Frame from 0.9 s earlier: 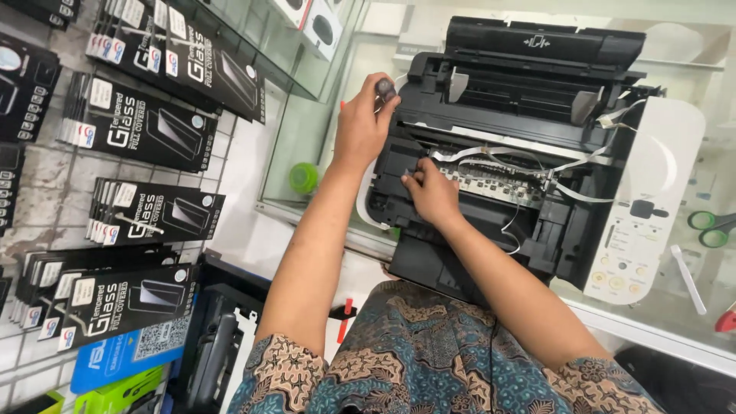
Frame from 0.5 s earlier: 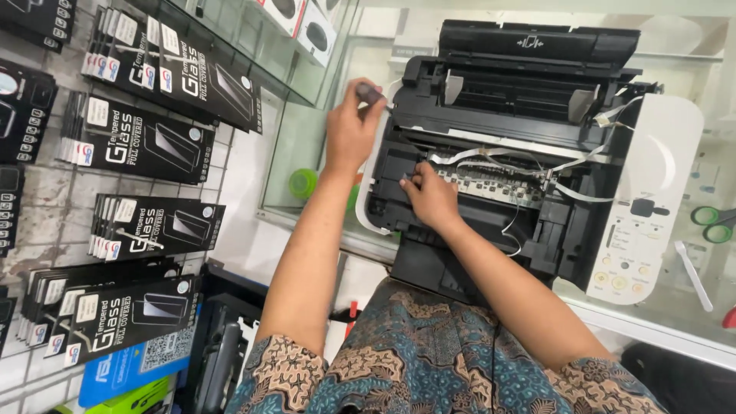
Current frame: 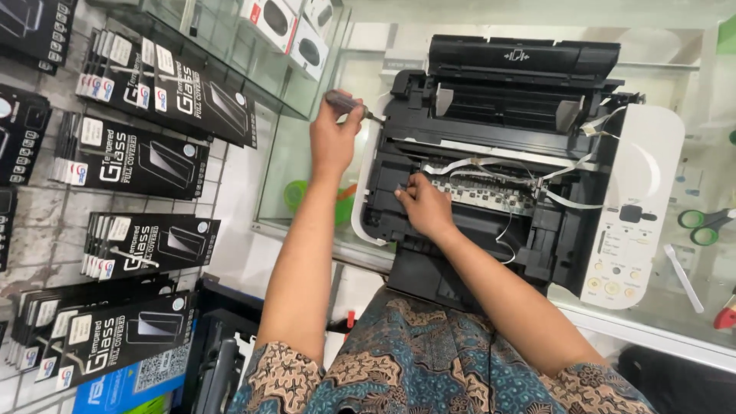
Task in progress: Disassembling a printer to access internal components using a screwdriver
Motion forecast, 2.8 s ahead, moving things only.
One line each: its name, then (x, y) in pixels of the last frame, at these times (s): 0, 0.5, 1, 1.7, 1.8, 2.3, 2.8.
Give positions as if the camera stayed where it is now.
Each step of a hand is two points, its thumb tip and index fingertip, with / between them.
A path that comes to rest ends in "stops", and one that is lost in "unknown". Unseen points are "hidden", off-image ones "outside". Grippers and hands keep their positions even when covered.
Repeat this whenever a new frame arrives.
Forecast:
dark-handled screwdriver: (348, 106) (358, 105) (309, 176) (353, 223) (352, 222) (351, 228) (348, 221)
left hand: (360, 109)/(349, 97) (375, 111)/(361, 99) (334, 179)/(310, 166) (368, 232)/(371, 243) (366, 233)/(370, 243) (365, 227)/(362, 235) (363, 233)/(365, 236)
right hand: (397, 193)/(407, 187) (397, 194)/(407, 188) (399, 192)/(410, 183) (402, 191)/(410, 187) (401, 189)/(409, 186) (433, 247)/(424, 210) (447, 234)/(432, 211)

